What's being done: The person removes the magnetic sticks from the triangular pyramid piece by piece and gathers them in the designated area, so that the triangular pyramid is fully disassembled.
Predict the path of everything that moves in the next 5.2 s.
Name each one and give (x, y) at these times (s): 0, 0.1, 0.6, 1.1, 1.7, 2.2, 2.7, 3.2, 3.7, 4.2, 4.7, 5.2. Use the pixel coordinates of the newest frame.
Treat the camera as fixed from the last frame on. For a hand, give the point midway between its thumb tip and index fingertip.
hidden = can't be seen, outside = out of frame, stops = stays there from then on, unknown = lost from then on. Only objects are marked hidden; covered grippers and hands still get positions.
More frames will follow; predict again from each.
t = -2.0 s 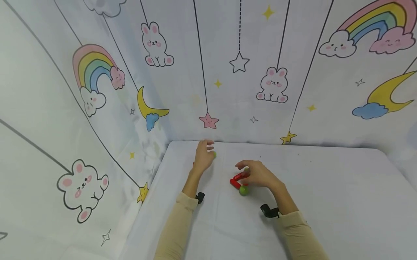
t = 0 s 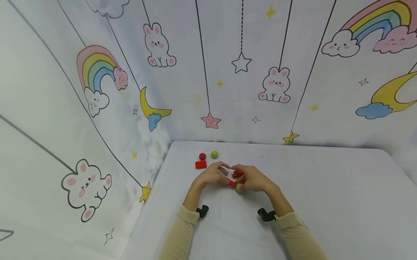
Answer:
red magnetic stick: (233, 184) (233, 184) (231, 184) (225, 181) (214, 175) (209, 172) (205, 171) (203, 170) stops
left hand: (231, 176) (230, 175) (229, 175) (224, 173) (211, 168) (206, 167) (202, 165) (198, 165) (196, 165) (196, 164) (195, 162) (198, 158)
right hand: (236, 180) (236, 180) (235, 180) (236, 182) (237, 182) (237, 182) (237, 182) (237, 182) (237, 182) (235, 182) (241, 175) (249, 169)

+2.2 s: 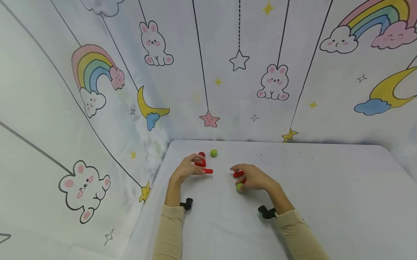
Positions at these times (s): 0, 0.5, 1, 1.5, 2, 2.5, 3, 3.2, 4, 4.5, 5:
red magnetic stick: (208, 171) (204, 170) (202, 169) stops
green magnetic ball: (240, 187) (239, 187) (239, 187) (239, 187) (239, 187) (238, 186) (238, 186) (238, 186) (235, 186) (233, 191) (231, 191)
left hand: (205, 165) (201, 164) (197, 164) (196, 164) (195, 163) (194, 161) (197, 157) (203, 156) (231, 167) (233, 171) (233, 170)
right hand: (237, 181) (236, 181) (237, 181) (236, 181) (235, 181) (240, 174) (248, 167) (248, 166) (247, 166) (243, 169) (243, 170)

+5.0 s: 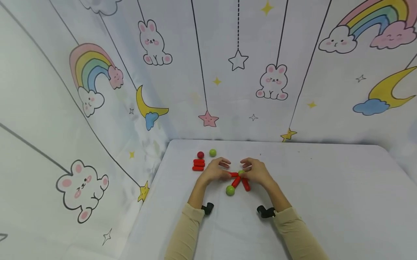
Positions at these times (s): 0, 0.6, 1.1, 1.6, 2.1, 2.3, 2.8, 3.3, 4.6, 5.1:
red magnetic stick: (234, 175) (234, 175) (222, 175) (217, 175) (209, 171) (204, 170) (199, 170) (198, 172) stops
red magnetic stick: (246, 184) (246, 184) (248, 183) (249, 183) (245, 184) (245, 183) (246, 183) (245, 183) (239, 183) (235, 179)
red magnetic stick: (236, 182) (237, 182) (239, 181) (239, 181) (238, 180) (238, 180) (238, 180) (237, 180) (234, 179) (233, 174)
green magnetic ball: (230, 191) (231, 191) (233, 190) (233, 189) (230, 187) (231, 187) (231, 188) (230, 187) (224, 183) (223, 174)
left hand: (232, 170) (231, 170) (221, 168) (215, 168) (207, 165) (201, 164) (195, 165) (194, 167) (204, 163) (222, 168)

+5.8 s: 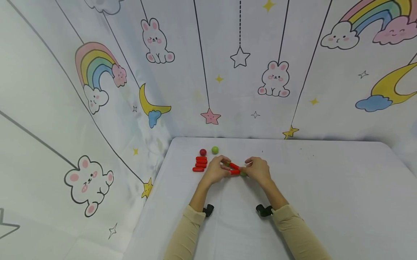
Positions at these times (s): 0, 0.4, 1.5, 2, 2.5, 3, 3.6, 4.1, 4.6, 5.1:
red magnetic stick: (235, 172) (235, 172) (235, 173) (229, 171) (219, 171) (209, 169) (198, 170) (197, 173) stops
green magnetic ball: (227, 164) (227, 164) (227, 165) (227, 164) (225, 165) (225, 167) (225, 167) (225, 168) (224, 172) (224, 172)
left hand: (232, 168) (233, 168) (232, 170) (227, 166) (218, 166) (206, 164) (195, 165) (193, 168) (194, 165) (211, 161)

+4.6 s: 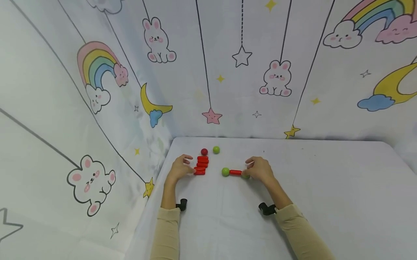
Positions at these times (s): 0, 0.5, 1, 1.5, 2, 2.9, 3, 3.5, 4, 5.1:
green magnetic ball: (225, 172) (226, 171) (226, 172) (226, 173) (226, 172) (227, 170) (225, 169) (226, 162) (224, 155) (228, 149)
left hand: (195, 165) (213, 160) (228, 168) (229, 168) (228, 167) (227, 166) (227, 166) (227, 158) (225, 151) (230, 145)
right hand: (246, 169) (241, 168) (237, 169) (235, 170) (236, 171) (236, 172) stops

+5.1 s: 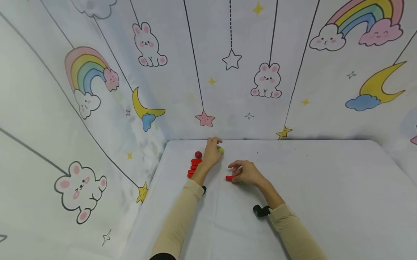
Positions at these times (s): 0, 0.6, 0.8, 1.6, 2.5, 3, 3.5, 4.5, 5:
red magnetic stick: (229, 178) (230, 178) (231, 179) (232, 178) (230, 177) (229, 178) (216, 176) (197, 176) (194, 178)
left hand: (223, 147) (222, 147) (221, 147) (217, 145) (226, 169) (226, 172) (212, 169) (193, 169) (189, 171)
right hand: (232, 175) (232, 176) (234, 176) (241, 173) stops

